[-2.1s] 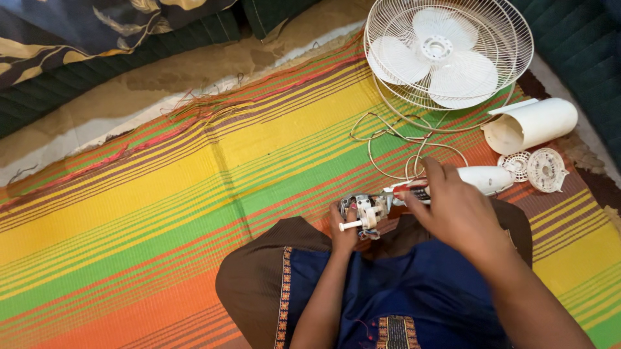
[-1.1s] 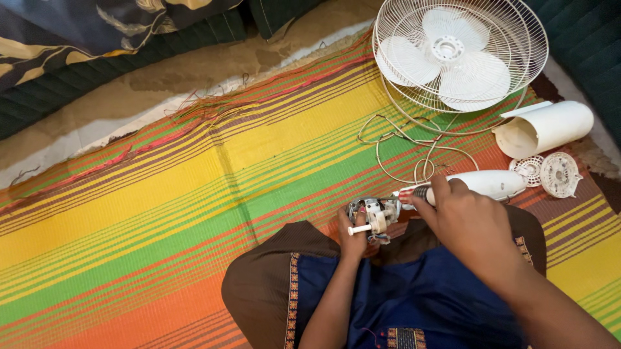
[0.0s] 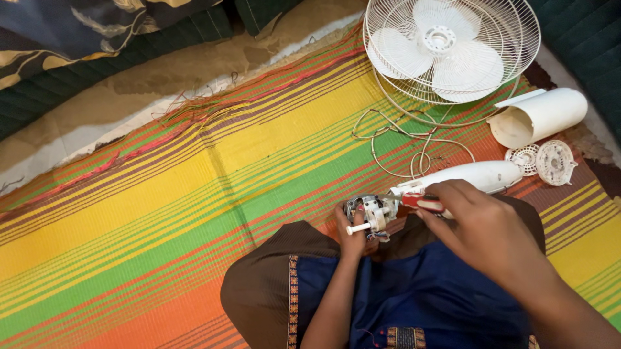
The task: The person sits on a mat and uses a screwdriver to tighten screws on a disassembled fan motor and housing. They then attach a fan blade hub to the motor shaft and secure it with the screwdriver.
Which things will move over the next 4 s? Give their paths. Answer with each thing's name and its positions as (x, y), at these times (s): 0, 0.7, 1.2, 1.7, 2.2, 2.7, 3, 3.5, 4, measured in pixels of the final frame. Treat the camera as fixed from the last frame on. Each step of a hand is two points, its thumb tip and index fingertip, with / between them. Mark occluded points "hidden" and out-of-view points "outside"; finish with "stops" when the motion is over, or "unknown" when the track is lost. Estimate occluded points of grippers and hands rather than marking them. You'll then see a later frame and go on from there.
red-handled screwdriver: (411, 201) (390, 210) (392, 212) (388, 212) stops
fan motor with white stand column: (427, 182) (424, 185) (426, 183) (443, 179) (429, 179) (432, 177) (431, 180) (431, 185) (429, 185)
right hand: (423, 214)/(431, 193) (402, 223)/(409, 199) (405, 224)/(421, 198) (395, 218)/(414, 197) (406, 228)/(418, 193) (407, 229)/(413, 192) (407, 216)/(431, 203) (409, 219)/(440, 209) (408, 232)/(413, 204)

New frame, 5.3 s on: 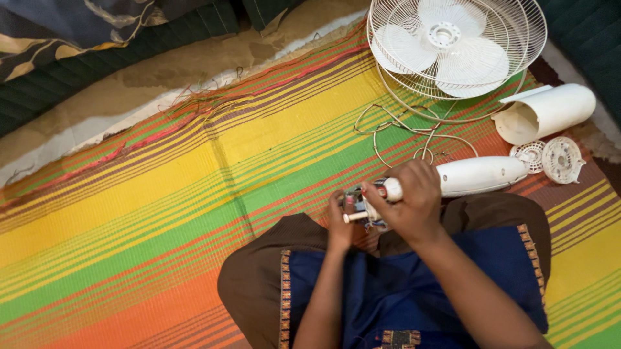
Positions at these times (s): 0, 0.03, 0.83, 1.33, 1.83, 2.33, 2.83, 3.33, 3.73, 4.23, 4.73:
red-handled screwdriver: (382, 191) (381, 192) (406, 143) (488, 162) (483, 131) (492, 123) stops
fan motor with white stand column: (448, 179) (447, 179) (464, 180) (454, 169) (438, 168) (458, 160) (450, 168) (452, 165) (461, 169) (457, 175) (451, 183)
left hand: (349, 199)/(343, 191) (344, 198)/(342, 192) (329, 203)/(312, 192) (350, 194)/(332, 184) (352, 180)/(321, 175) (347, 175)/(327, 169) (335, 164)/(316, 160) (352, 156)/(341, 151) (351, 160)/(343, 153) (351, 159)/(327, 150) (354, 161)/(345, 157)
right hand: (366, 183)/(388, 178) (365, 184)/(387, 179) (416, 137)/(433, 138) (527, 133)/(525, 137) (519, 127)/(512, 126) (441, 182)/(448, 134) (450, 185)/(441, 157) (440, 185)/(437, 155) (436, 188)/(440, 150) (444, 184)/(451, 150) (449, 184)/(451, 168)

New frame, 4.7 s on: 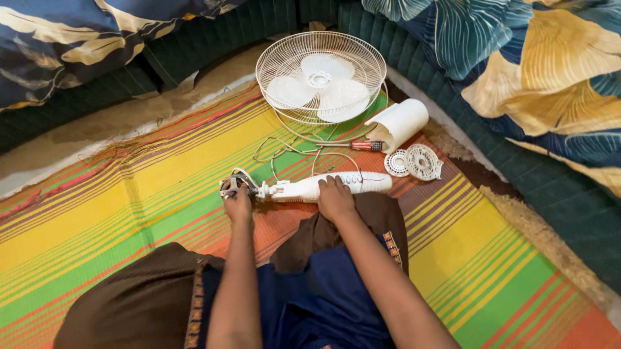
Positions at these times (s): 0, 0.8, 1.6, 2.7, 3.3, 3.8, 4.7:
fan motor with white stand column: (306, 189) (296, 190) (304, 166) (312, 160) (279, 167) (281, 175) (298, 180)
large round white slotted motor cover: (421, 162) (421, 162) (421, 162) (429, 167) (298, 148) (208, 131) (175, 125)
left hand: (244, 184)/(237, 182) (245, 195)/(223, 190) (240, 185)/(227, 161) (238, 192)/(223, 172) (242, 195)/(217, 167) (235, 190)/(213, 168) (235, 183)/(220, 169)
right hand: (321, 196)/(322, 182) (289, 231)/(292, 208) (380, 174)/(383, 166) (447, 180)/(445, 178) (321, 145)/(322, 141) (253, 136)/(255, 133) (277, 205)/(286, 187)

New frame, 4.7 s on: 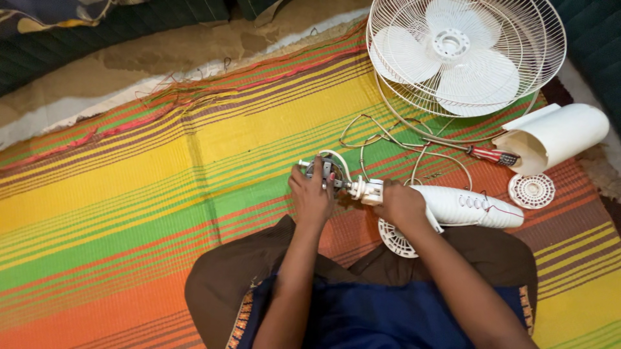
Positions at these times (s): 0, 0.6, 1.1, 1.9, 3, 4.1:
fan motor with white stand column: (425, 202) (429, 197) (426, 197) (405, 200) (407, 200) (404, 205)
left hand: (332, 175)/(316, 156) (332, 169)/(321, 153) (336, 172)/(322, 151) (342, 197)/(314, 155) stops
right hand: (374, 208)/(389, 187) (379, 206)/(389, 182) (374, 206)/(385, 178) (409, 221)/(410, 189) (407, 220)/(413, 187) (406, 222)/(406, 188)

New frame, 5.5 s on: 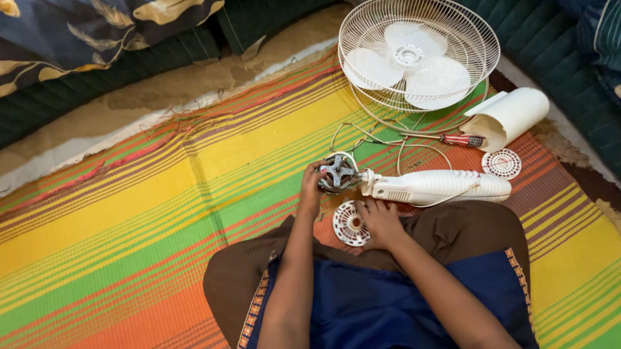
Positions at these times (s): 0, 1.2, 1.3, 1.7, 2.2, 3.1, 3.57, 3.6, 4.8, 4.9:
large round white slotted motor cover: (353, 223) (341, 167) (340, 173) (339, 179) stops
left hand: (322, 173)/(325, 164) (309, 179)/(320, 171) (307, 180)/(317, 173) (314, 180)/(318, 175) (318, 181)/(315, 176) (320, 182)/(317, 176) (320, 180)/(311, 173) (320, 180)/(311, 173) (315, 176)/(315, 173) (315, 176)/(316, 173)
right hand: (362, 250)/(356, 202) (350, 197)/(356, 152) (351, 199)/(356, 155) (349, 206)/(351, 164) (352, 207)/(350, 167) stops

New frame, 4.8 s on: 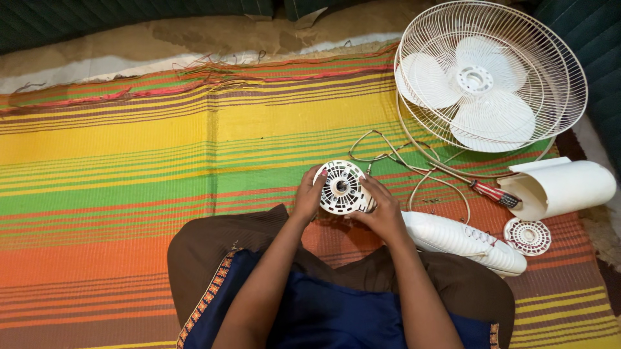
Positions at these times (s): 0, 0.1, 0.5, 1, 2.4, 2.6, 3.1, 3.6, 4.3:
left hand: (324, 173)/(327, 167) (324, 172)/(327, 168) (323, 171)/(327, 169) (333, 183)/(325, 163) (350, 205)/(337, 169) (350, 205)/(337, 170) (352, 206)/(341, 171) (349, 204)/(345, 174) (350, 205)/(345, 176)
right hand: (348, 217)/(361, 180) (348, 217)/(361, 180) (347, 216)/(360, 179) (348, 214)/(360, 179) (434, 199)/(434, 192) (432, 199)/(433, 193) (428, 185)/(432, 182) (354, 197)/(356, 194) (356, 193)/(358, 194)

